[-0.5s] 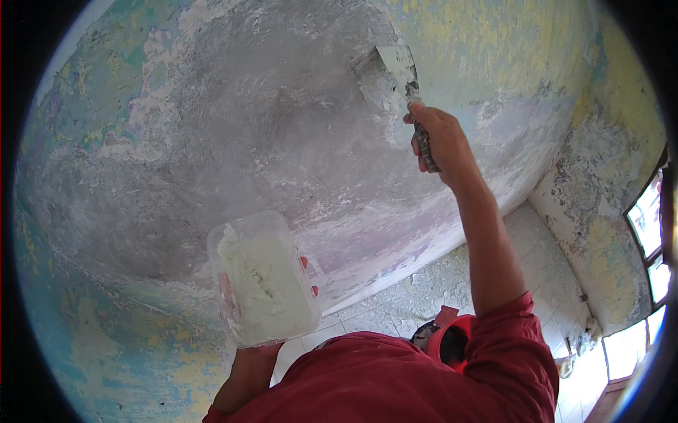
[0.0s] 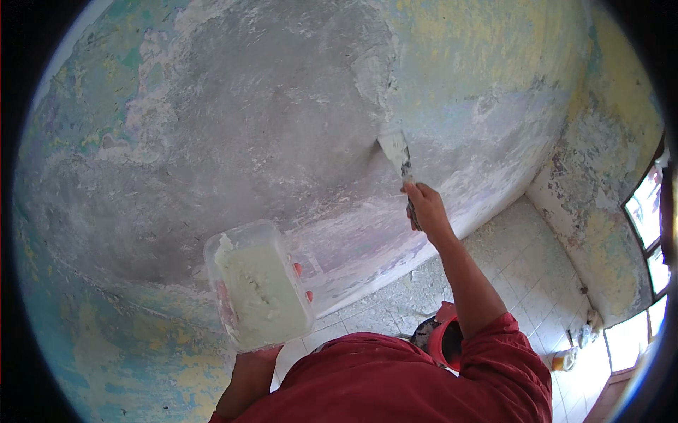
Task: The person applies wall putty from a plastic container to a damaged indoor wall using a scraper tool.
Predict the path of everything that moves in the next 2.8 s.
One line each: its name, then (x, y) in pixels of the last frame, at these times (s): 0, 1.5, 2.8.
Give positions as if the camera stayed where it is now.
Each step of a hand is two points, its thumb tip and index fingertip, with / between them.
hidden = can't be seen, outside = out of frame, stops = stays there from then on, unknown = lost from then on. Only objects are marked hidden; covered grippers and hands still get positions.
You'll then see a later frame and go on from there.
metal putty scraper with dark handle: (406, 172) (410, 161) (445, 108)
right hand: (409, 181)/(402, 194) (414, 180)/(411, 190) (457, 118)/(463, 120)

